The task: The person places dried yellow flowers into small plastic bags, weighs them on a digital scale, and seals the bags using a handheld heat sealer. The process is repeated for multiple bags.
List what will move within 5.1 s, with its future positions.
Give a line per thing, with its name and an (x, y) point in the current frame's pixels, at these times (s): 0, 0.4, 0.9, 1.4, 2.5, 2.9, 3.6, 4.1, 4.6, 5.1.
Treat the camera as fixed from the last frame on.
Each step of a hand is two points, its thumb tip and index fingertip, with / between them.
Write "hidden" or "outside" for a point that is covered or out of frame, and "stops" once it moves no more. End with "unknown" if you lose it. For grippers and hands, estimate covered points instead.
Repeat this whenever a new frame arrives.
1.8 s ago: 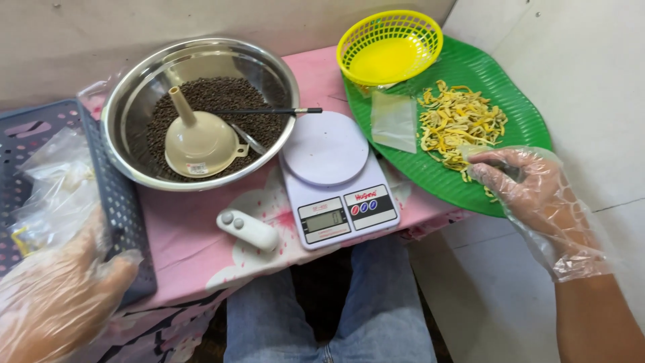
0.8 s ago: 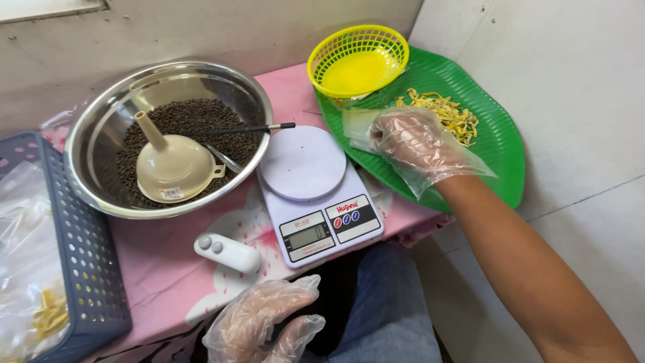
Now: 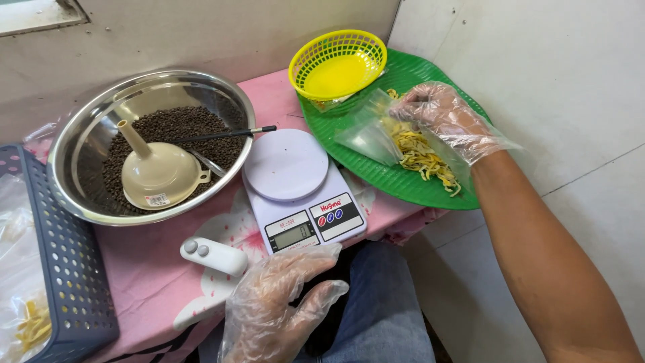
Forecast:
small clear plastic bag: (375, 123) (402, 76) (373, 198) (346, 241) (331, 276) (350, 285) (348, 298) (355, 283) (357, 281) (368, 286)
left hand: (336, 286)/(332, 262) (352, 274)/(343, 245) (316, 249)/(319, 215) (337, 233)/(340, 237) (327, 247)/(316, 249) (336, 251)/(337, 241) (335, 249)/(342, 257) (335, 246)/(339, 245) (336, 243)/(340, 243) (346, 252)/(349, 258)
right hand: (391, 110)/(398, 113) (434, 53)/(434, 53) (401, 217)/(409, 211) (363, 269)/(356, 259) (343, 254)/(351, 215) (375, 232)/(373, 242) (374, 234)/(367, 249) (370, 244)/(372, 222) (374, 238)/(374, 230) (378, 239)/(381, 232)

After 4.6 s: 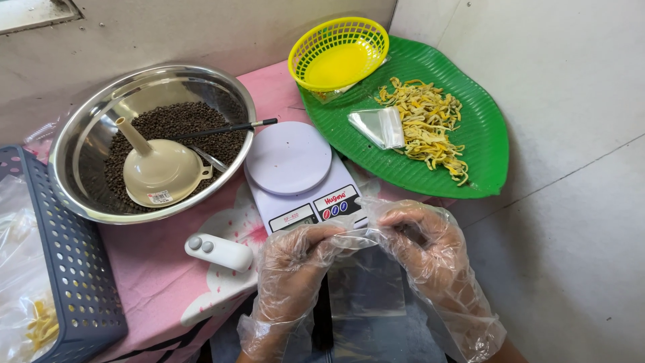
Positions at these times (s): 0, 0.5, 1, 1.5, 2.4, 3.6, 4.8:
small clear plastic bag: (366, 277) (375, 282) (379, 287) (378, 284) (370, 273) (361, 289) (365, 271)
left hand: (343, 238)/(347, 238) (354, 247)/(357, 253) (348, 251)/(358, 261) (365, 260)/(364, 245) (361, 248)/(359, 246) (353, 256)/(354, 248) (352, 250)/(355, 246)
right hand: (381, 232)/(382, 224) (386, 234)/(389, 225) (400, 238)/(391, 244) (389, 251)/(397, 244) (390, 245)/(400, 242) (407, 234)/(398, 232) (447, 143)/(444, 142)

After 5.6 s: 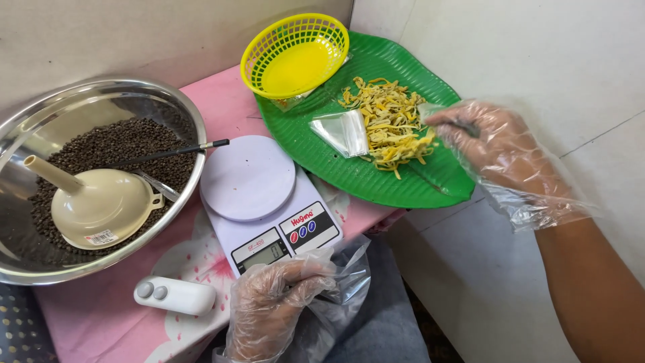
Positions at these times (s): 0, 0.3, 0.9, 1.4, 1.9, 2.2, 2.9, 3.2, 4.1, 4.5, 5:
small clear plastic bag: (341, 287) (335, 292) (347, 291) (360, 289) (360, 297) (360, 305) (360, 294) (359, 293) (336, 293) (325, 285) (327, 284)
pinch of dried yellow flowers: hidden hidden (425, 174) (438, 177) (386, 259) (377, 263) (367, 262) (365, 261) (337, 267) (329, 256) (326, 261)
left hand: (324, 277)/(328, 273) (325, 273)/(329, 272) (331, 270)/(335, 268) (344, 276)/(348, 267) (346, 280)/(350, 265) (348, 283)/(352, 272) (347, 281)/(350, 271) (344, 281)/(349, 271) (315, 288)/(320, 276) (310, 278)/(310, 266) (311, 284)/(308, 269)
right hand: (439, 132)/(428, 123) (415, 108)/(411, 100) (426, 183)/(424, 163) (445, 182)/(441, 173) (394, 265)/(375, 253) (386, 275)/(363, 254) (436, 166)/(437, 169) (431, 165)/(421, 149) (315, 154)/(317, 149) (323, 139)/(326, 139) (382, 129)/(379, 126)

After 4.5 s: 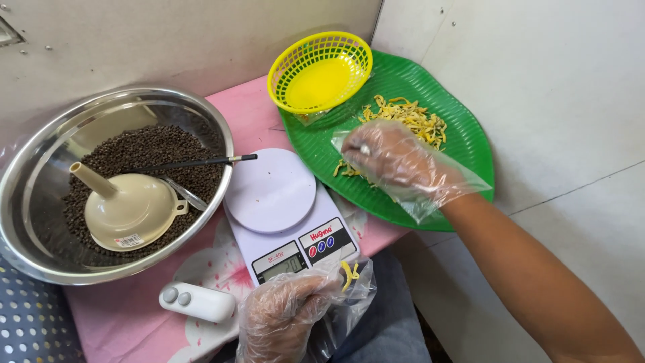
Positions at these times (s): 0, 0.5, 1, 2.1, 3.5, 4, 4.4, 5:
small clear plastic bag: (345, 302) (348, 302) (350, 290) (385, 297) (403, 253) (421, 241) (419, 215) (357, 215)
pinch of dried yellow flowers: (349, 274) (348, 280) (351, 267) (391, 264) (382, 263) (395, 274) (388, 265) (354, 259)
left hand: (330, 295)/(330, 283) (332, 302)/(330, 287) (332, 289)/(331, 276) (368, 284)/(369, 273) (390, 300)/(369, 248) (403, 298)/(368, 218) (363, 277)/(362, 285) (340, 221)/(340, 222)
right hand: (346, 158)/(348, 157) (404, 152)/(400, 148) (362, 117)/(374, 117) (426, 247)/(414, 247) (479, 224)/(477, 217) (494, 208)/(491, 192) (528, 148)/(516, 128) (398, 161)/(398, 150)

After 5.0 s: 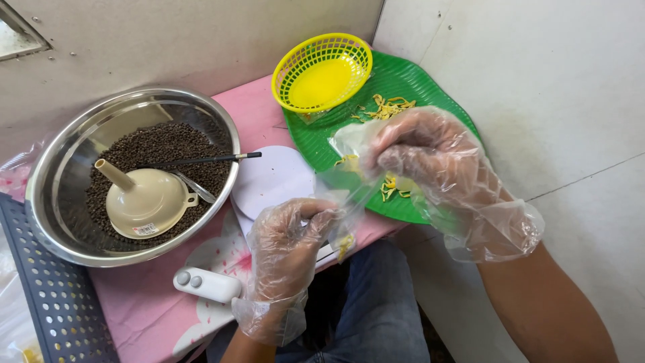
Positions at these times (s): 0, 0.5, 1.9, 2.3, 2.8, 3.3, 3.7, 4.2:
small clear plastic bag: (348, 207) (332, 216) (330, 223) (316, 233) (315, 235) (320, 231) (319, 231) (327, 231)
pinch of dried yellow flowers: (345, 245) (320, 248) (317, 250) (314, 247) (312, 250) (315, 247) (313, 248) hidden
left hand: (334, 212)/(335, 213) (322, 204)/(320, 207) (313, 231)/(313, 228) (297, 242)/(293, 243) (296, 249)/(286, 249) (305, 242)/(302, 242) (303, 242)/(301, 240) (314, 243)/(313, 243)
right hand: (382, 160)/(383, 151) (354, 183)/(351, 173) (367, 226)/(347, 192) (397, 104)/(388, 102) (376, 104)/(377, 106) (394, 109)/(394, 113) (369, 105)/(373, 106) (389, 105)/(388, 100)

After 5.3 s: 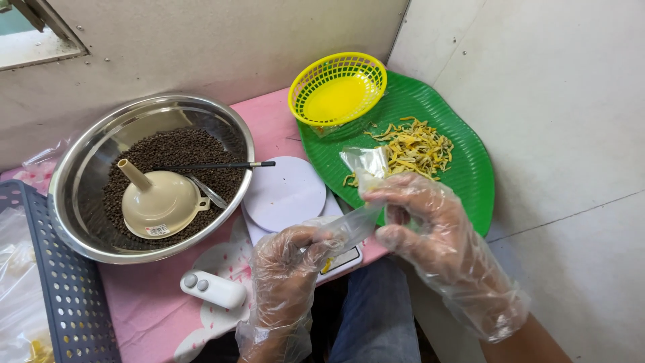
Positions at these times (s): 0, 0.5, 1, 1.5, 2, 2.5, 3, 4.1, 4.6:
small clear plastic bag: (348, 234) (347, 227) (354, 223) (352, 226) (345, 231) (341, 233) (341, 231) (380, 238) (362, 191)
pinch of dried yellow flowers: (326, 265) (331, 260) (332, 257) (331, 260) (330, 263) (332, 258) (329, 260) (366, 315) (340, 229)
pinch of dried yellow flowers: (371, 187) (372, 196) (419, 188) (373, 204) (369, 215) (354, 219) (337, 209) (357, 147) (342, 179)
left hand: (329, 243)/(328, 238) (340, 228)/(339, 207) (346, 225)/(347, 222) (349, 228)/(350, 224) (349, 227)/(349, 225) (343, 220)/(345, 217) (338, 212)/(343, 208) (335, 166)/(331, 137) (335, 159)/(334, 153)
right hand: (385, 225)/(366, 202) (368, 222)/(373, 219) (439, 200)/(442, 184) (392, 211)/(378, 197) (385, 217)/(375, 202) (368, 207)/(340, 206) (354, 199)/(355, 191) (414, 132)/(396, 148) (406, 139)/(395, 151)

